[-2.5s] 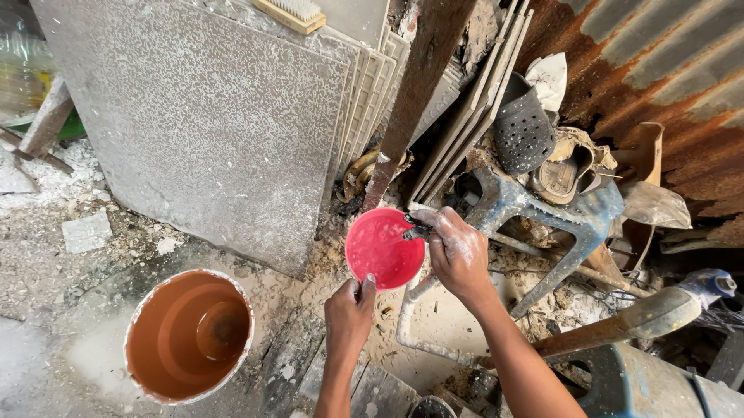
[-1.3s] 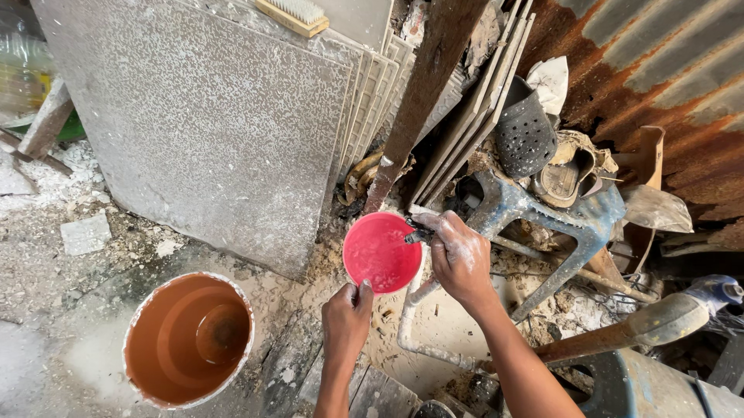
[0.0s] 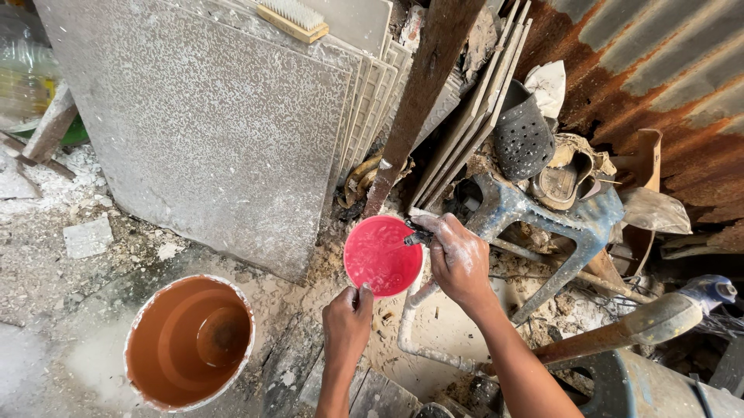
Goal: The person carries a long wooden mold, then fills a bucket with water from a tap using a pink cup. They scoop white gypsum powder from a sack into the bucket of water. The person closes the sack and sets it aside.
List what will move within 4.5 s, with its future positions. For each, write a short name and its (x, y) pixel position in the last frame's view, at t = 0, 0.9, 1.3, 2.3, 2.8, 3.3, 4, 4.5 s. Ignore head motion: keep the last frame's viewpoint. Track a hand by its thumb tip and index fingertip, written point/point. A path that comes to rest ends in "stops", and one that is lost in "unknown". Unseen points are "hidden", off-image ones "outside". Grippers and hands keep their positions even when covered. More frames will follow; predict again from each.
pink plastic cup with handle: (384, 257) (381, 256) (382, 257) (383, 257) (383, 258) (331, 274) (190, 338) (185, 354)
left hand: (366, 292)/(371, 303) (366, 293)/(369, 304) (366, 292)/(371, 305) (366, 294)/(371, 306) (366, 295)/(369, 307) (312, 312)/(310, 333) (202, 367)/(204, 383) (210, 371)/(200, 386)
right hand: (435, 236)/(422, 219) (434, 236)/(420, 218) (436, 234)/(422, 216) (437, 235)/(421, 217) (439, 236)/(421, 236) (445, 250)/(428, 263) (254, 318)/(272, 303) (261, 322)/(272, 323)

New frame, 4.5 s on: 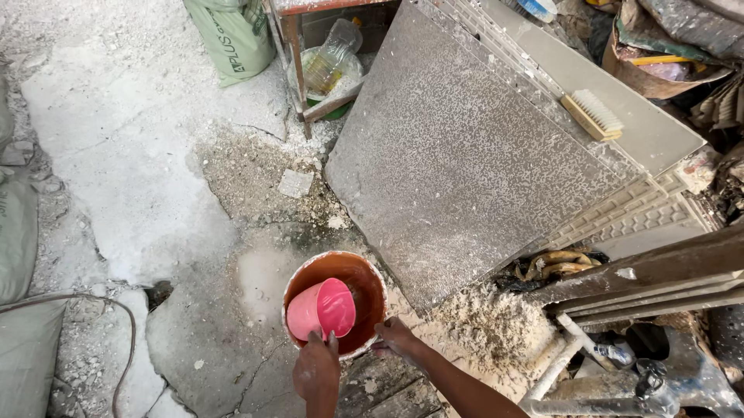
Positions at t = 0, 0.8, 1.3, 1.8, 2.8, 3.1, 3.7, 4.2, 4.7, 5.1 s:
pink plastic cup with handle: (322, 310) (315, 283) (525, 340) (542, 340) (532, 338) stops
left hand: (332, 335)/(318, 342) (337, 322)/(325, 319) (500, 374)/(491, 374) (523, 381)/(509, 375) (508, 368)/(497, 371) stops
right hand: (376, 322)/(378, 329) (496, 354)/(485, 339) (627, 382)/(627, 357) (604, 332)/(622, 330) (626, 340)/(628, 333) (631, 353)/(623, 330) (627, 353)/(620, 330) stops

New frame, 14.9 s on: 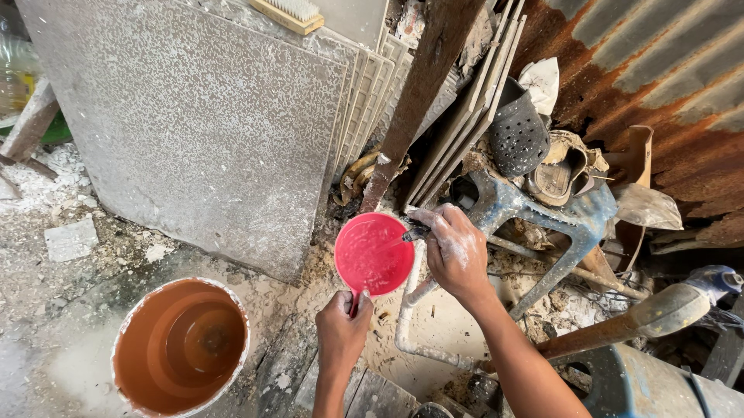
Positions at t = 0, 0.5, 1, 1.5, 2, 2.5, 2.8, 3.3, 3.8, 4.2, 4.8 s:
dark metal tap handle: (418, 229) (418, 229) (419, 229) (425, 235) (434, 248) stops
right hand: (432, 231)/(416, 213) (435, 232)/(417, 212) (438, 231)/(417, 214) (439, 233)/(419, 228) (452, 243)/(437, 251) (449, 242)/(438, 251) stops

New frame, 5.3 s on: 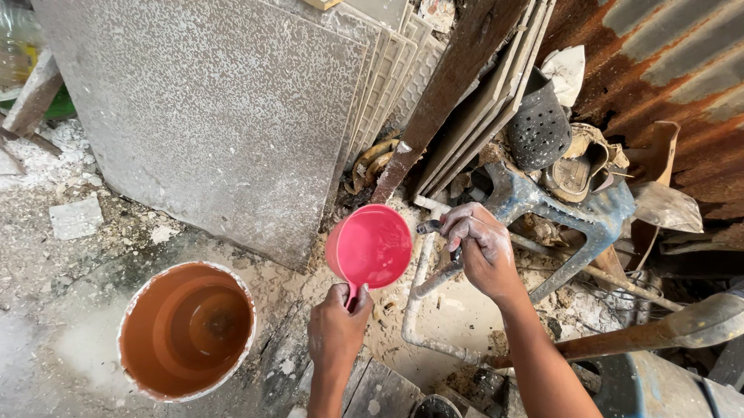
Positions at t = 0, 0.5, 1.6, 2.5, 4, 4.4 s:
pink plastic cup with handle: (370, 246) (373, 247) (238, 282) (88, 386) (415, 5) hidden
dark metal tap handle: (453, 245) (453, 245) (444, 225) stops
left hand: (363, 294)/(357, 302) (366, 290)/(357, 300) (240, 334)/(241, 348) (146, 411)/outside (315, 37)/outside (139, 360)/(121, 372)
right hand: (463, 232)/(456, 246) (463, 232)/(456, 245) (326, 303)/(317, 317) (272, 312)/(271, 302) (371, 303)/(354, 286) (267, 292)/(273, 279)

